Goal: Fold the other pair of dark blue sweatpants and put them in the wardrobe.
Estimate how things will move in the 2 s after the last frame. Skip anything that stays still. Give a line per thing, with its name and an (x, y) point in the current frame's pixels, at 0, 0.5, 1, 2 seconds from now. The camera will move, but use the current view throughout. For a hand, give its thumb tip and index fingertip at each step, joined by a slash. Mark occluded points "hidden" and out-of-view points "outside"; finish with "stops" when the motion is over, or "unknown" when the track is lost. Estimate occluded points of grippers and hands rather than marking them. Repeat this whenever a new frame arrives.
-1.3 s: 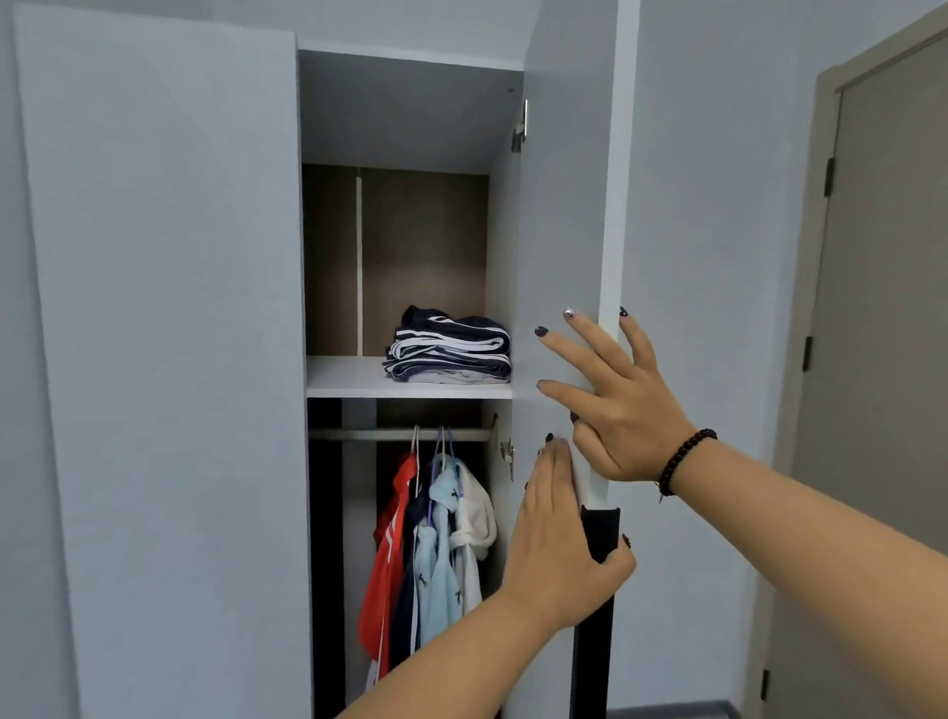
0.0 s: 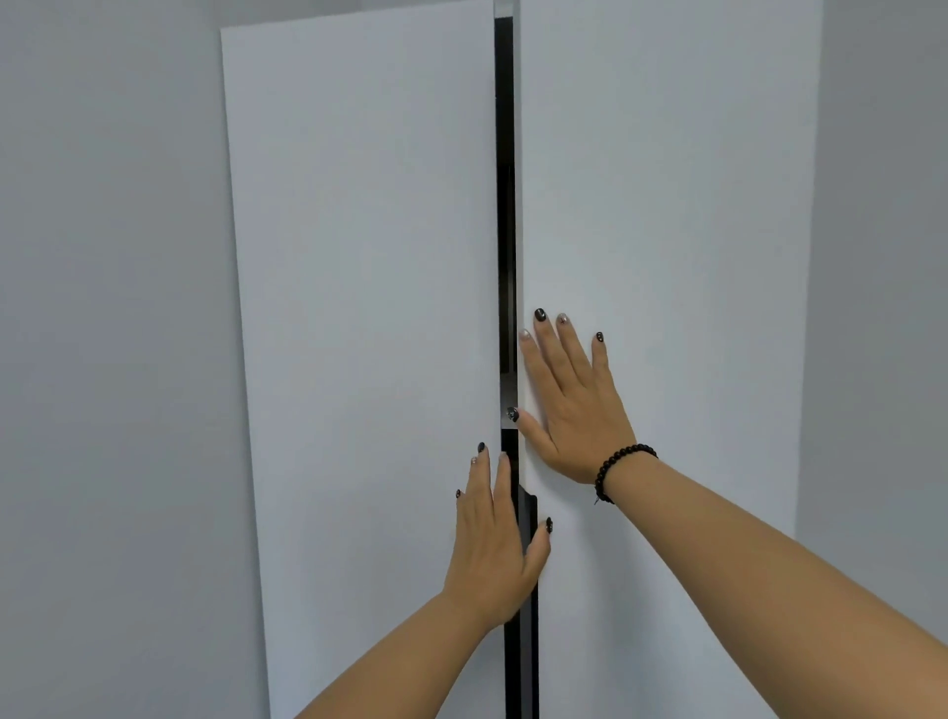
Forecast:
white wardrobe door with black handle: (664, 356) (643, 356) (649, 340) (648, 352)
left hand: (544, 517)/(497, 453) (525, 483)/(458, 428) (524, 473)/(441, 419) (517, 467)/(452, 421)
right hand: (515, 403)/(527, 338) (538, 390)/(515, 330) (536, 384)/(515, 333) (542, 395)/(517, 335)

